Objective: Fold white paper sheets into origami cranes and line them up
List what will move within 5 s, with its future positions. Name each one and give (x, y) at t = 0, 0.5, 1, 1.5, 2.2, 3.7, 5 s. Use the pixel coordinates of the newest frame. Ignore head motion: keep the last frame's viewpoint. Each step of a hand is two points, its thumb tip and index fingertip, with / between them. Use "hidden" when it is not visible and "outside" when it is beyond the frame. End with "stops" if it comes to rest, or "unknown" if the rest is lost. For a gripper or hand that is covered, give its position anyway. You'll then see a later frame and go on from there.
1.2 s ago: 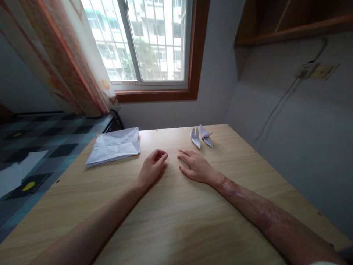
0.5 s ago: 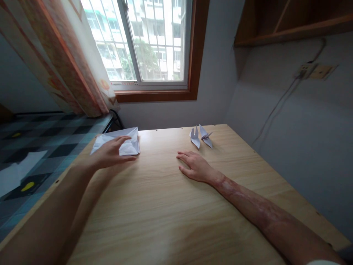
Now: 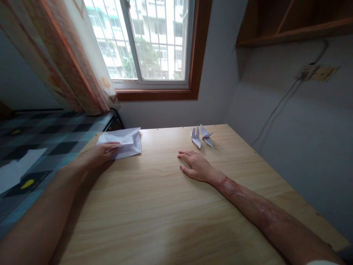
creased white paper sheet: (118, 140) (158, 150) (167, 156) (167, 159) (170, 162) (179, 165) (175, 161)
left hand: (123, 148)/(122, 147) (162, 164)/(161, 165) (171, 172)/(174, 174) (150, 165)/(144, 167) (157, 172)/(164, 163) (168, 161)/(163, 154) (179, 182)/(186, 173)
right hand: (181, 167)/(177, 158) (183, 166)/(178, 146) (179, 170)/(175, 165) (185, 159)/(194, 168) (183, 163)/(178, 157) (191, 162)/(190, 163) (187, 172)/(179, 160)

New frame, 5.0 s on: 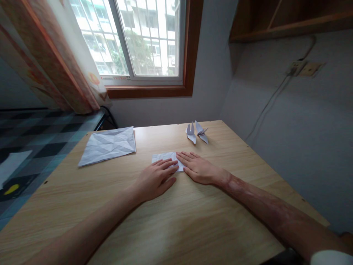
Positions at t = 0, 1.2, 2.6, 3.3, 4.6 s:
creased white paper sheet: (169, 158) (173, 157) (179, 162) (171, 165) (175, 163)
left hand: (174, 179)/(181, 169) (173, 175)/(172, 171) (164, 170)/(175, 165) (164, 171)/(172, 162) (171, 172)/(175, 164)
right hand: (183, 168)/(174, 157) (180, 179)/(167, 170) (183, 159)/(185, 144) (178, 172)/(170, 163) (194, 190)/(186, 165)

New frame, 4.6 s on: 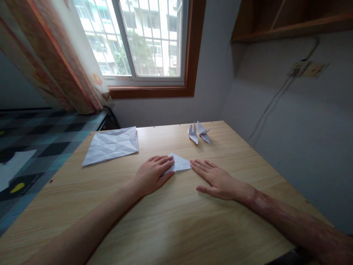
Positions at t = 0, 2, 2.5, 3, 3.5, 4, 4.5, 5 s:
creased white paper sheet: (178, 163) (176, 151) (180, 152) (176, 159) (171, 163) (172, 166) (170, 163) (168, 160)
left hand: (174, 172)/(177, 164) (168, 154)/(170, 148) (173, 158)/(175, 154) (168, 162)/(172, 157) (161, 161)/(171, 157) (165, 162)/(170, 159) (166, 156)/(164, 158) (162, 154)/(163, 154)
right hand: (196, 190)/(189, 165) (174, 155)/(173, 152) unknown

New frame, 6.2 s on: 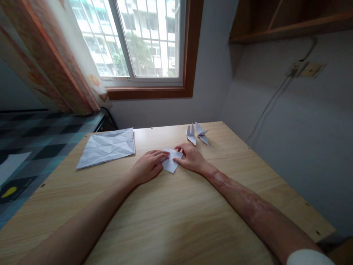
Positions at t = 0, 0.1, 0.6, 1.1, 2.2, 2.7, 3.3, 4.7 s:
left hand: (161, 163)/(170, 160) (161, 163)/(170, 159) (163, 163)/(170, 158) (164, 163)/(170, 158) (165, 162)/(167, 151) (163, 158)/(159, 155) (165, 159)/(168, 157) (167, 162)/(171, 162)
right hand: (174, 159)/(175, 151) (174, 160)/(175, 151) (176, 157)/(173, 153) (174, 157)/(171, 157) (173, 164)/(174, 171) (173, 163)/(170, 166) (175, 162)/(169, 164) (173, 160)/(166, 153)

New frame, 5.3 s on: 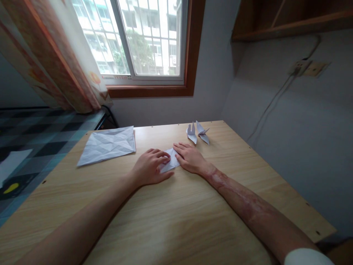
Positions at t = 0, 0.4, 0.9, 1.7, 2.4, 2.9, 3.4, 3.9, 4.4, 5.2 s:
left hand: (173, 172)/(172, 164) (170, 167)/(169, 164) (163, 156)/(162, 160) (170, 157)/(170, 154) (169, 156)/(166, 155) (167, 159)/(166, 156) (169, 160)/(171, 159) (169, 163)/(172, 155) (168, 161)/(171, 150) (169, 162)/(173, 152)
right hand: (176, 156)/(171, 148) (179, 155)/(172, 149) (178, 160)/(169, 152) (175, 150)/(178, 146) (175, 154)/(174, 151) (176, 155)/(175, 150) (176, 154)/(176, 150) (174, 160)/(171, 160) (177, 161)/(167, 157) (180, 179)/(173, 160)

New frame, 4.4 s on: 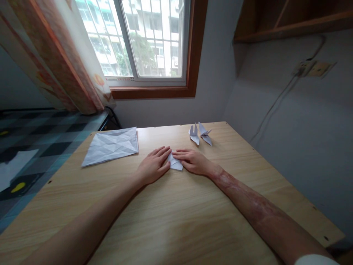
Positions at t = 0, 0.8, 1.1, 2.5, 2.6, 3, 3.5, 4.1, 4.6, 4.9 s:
left hand: (170, 162)/(173, 151) (172, 163)/(176, 153) (178, 172)/(176, 154) unknown
right hand: (180, 162)/(169, 158) (183, 180)/(176, 161) (181, 180)/(176, 161) (186, 161)/(181, 156) (187, 161)/(181, 158) (182, 164)/(182, 153) (181, 164)/(183, 155) (182, 164)/(183, 157) (182, 164)/(184, 161) (184, 160)/(185, 162)

